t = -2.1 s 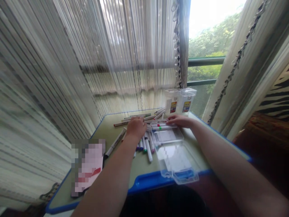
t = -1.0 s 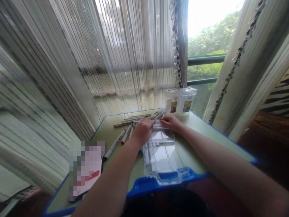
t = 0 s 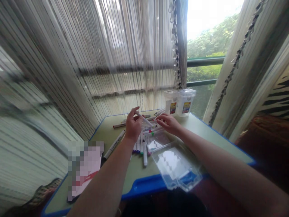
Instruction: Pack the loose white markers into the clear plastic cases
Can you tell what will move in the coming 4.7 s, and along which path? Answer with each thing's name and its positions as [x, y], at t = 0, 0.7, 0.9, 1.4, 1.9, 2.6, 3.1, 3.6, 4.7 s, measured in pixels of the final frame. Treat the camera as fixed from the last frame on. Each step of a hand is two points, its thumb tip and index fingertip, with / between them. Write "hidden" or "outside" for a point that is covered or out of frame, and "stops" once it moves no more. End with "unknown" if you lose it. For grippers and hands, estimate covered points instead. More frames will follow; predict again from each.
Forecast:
clear plastic hinged case: [168, 154] [168, 153] [167, 154] [168, 154] [168, 153] [154, 140] stops
white marker with pale cap: [144, 119] [150, 113] [152, 110] [154, 109] [155, 108] [150, 122] [149, 120] [148, 122] [148, 122]
left hand: [142, 116]/[139, 107] [146, 118]/[141, 112] [147, 123]/[142, 122] [150, 126]/[144, 131] [148, 127]/[146, 130] [136, 115]/[137, 118] stops
right hand: [157, 121]/[156, 122] [160, 117]/[157, 115] [162, 115]/[159, 114] [162, 115]/[160, 113] [162, 115]/[161, 114] [161, 120]/[158, 118] [159, 120]/[156, 119] [160, 120]/[155, 119] [158, 118]/[160, 114]

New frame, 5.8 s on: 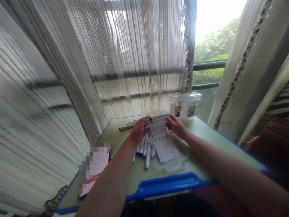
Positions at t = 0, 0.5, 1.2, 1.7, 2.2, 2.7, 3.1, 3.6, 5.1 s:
clear plastic hinged case: [163, 139] [164, 138] [165, 138] [166, 138] [167, 138] [167, 138] [167, 138] [168, 136] [167, 133]
left hand: [149, 123]/[150, 117] [145, 123]/[149, 116] [152, 127]/[150, 118] [155, 128]/[153, 120] [156, 127]/[154, 121] [156, 127]/[154, 122] [155, 128]/[155, 121] [151, 125]/[154, 118] [144, 130]/[147, 127]

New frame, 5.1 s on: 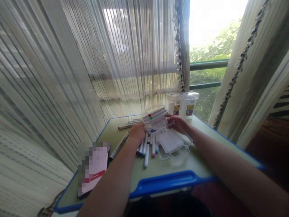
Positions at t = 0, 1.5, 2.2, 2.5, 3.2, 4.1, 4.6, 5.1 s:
clear plastic hinged case: [165, 132] [168, 127] [164, 130] [161, 132] [160, 137] [159, 142] [157, 138] [158, 142]
white marker with pale cap: [157, 119] [163, 113] [160, 115] [157, 117] [155, 122] [155, 126] stops
white marker with blue cap: [149, 131] [146, 124] [145, 115] [146, 111] [143, 123] [141, 152] [138, 151] [139, 151]
left hand: [143, 130]/[146, 126] [140, 128]/[141, 127] [142, 121]/[143, 121] [146, 117]/[146, 117] [146, 116]/[148, 119] [144, 116]/[147, 123] [134, 115]/[145, 121] [132, 115]/[144, 121]
right hand: [168, 121]/[164, 117] [172, 117]/[169, 113] [169, 119]/[166, 114] [165, 121]/[163, 116] [160, 124]/[161, 123] [149, 148]/[143, 146] [149, 149]/[141, 143] [148, 143]/[142, 132]

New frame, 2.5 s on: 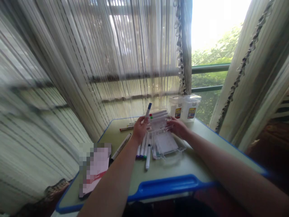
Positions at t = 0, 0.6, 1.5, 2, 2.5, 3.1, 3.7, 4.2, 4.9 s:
clear plastic hinged case: [163, 134] [162, 139] [161, 144] [159, 140] [160, 144] stops
white marker with pale cap: [158, 119] [157, 123] [157, 127] stops
white marker with blue cap: [148, 113] [145, 125] [143, 153] [140, 152] [140, 152] [140, 153] [142, 150] [162, 124] [167, 125]
left hand: [148, 118]/[148, 119] [148, 118]/[150, 121] [146, 118]/[148, 125] [136, 116]/[147, 122] [134, 117]/[146, 122] [133, 117]/[146, 122] [133, 117]/[146, 122] [138, 117]/[146, 122] [138, 117]/[147, 123]
right hand: [167, 123]/[165, 118] [162, 126]/[163, 125] [151, 149]/[145, 147] [150, 151]/[143, 144] [150, 145]/[144, 134] [150, 144]/[144, 138] [150, 141]/[147, 140] [169, 114]/[170, 117] [173, 112]/[170, 111]

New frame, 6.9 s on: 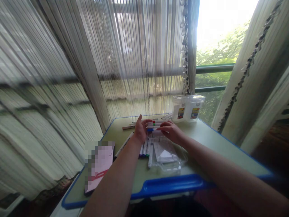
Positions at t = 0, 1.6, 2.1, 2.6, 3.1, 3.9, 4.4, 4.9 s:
clear plastic hinged case: [163, 144] [165, 138] [165, 137] [165, 137] [169, 138] [172, 145] stops
white marker with pale cap: hidden [161, 123] [160, 123] [160, 123] [165, 122] [170, 129] stops
white marker with blue cap: [157, 131] [160, 126] [160, 126] [160, 126] [165, 126] [167, 132] [167, 133] [165, 134]
right hand: [161, 130]/[155, 131] [167, 123]/[168, 117] [172, 124]/[169, 117] [169, 125]/[167, 119] [172, 123]/[170, 119] [178, 131]/[177, 129] [177, 130]/[176, 129] [174, 128]/[175, 129]

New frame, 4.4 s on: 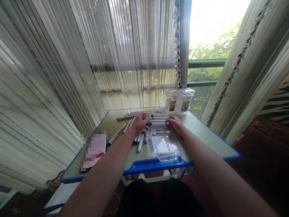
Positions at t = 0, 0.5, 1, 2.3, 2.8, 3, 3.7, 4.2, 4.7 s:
clear plastic hinged case: [161, 136] [160, 136] [161, 137] [161, 136] [166, 135] [166, 136] [165, 129] [165, 131] [162, 132]
white marker with pale cap: [158, 121] [158, 122] [158, 122] [159, 121] [163, 121] [163, 121] [165, 116] [164, 118] [161, 118]
white marker with blue cap: [157, 124] [155, 124] [157, 126] [157, 124] [162, 123] [162, 124] [164, 119] [163, 121] [160, 121]
white marker: hidden hidden hidden hidden [148, 125] [147, 124] [148, 120] [145, 119] [144, 119]
left hand: [151, 118]/[149, 116] [148, 116]/[147, 118] [147, 118]/[148, 118] [147, 115]/[150, 117] [150, 126]/[149, 124] [149, 124]/[149, 124] [144, 123]/[144, 123] [145, 130]/[147, 130] [145, 128]/[146, 130]
right hand: [166, 121]/[166, 120] [164, 119]/[165, 120] [164, 116]/[165, 121] [167, 115]/[165, 117] [173, 112]/[169, 115] [172, 112]/[168, 115] [175, 111]/[173, 115] [174, 111]/[170, 114] [170, 112]/[167, 115]

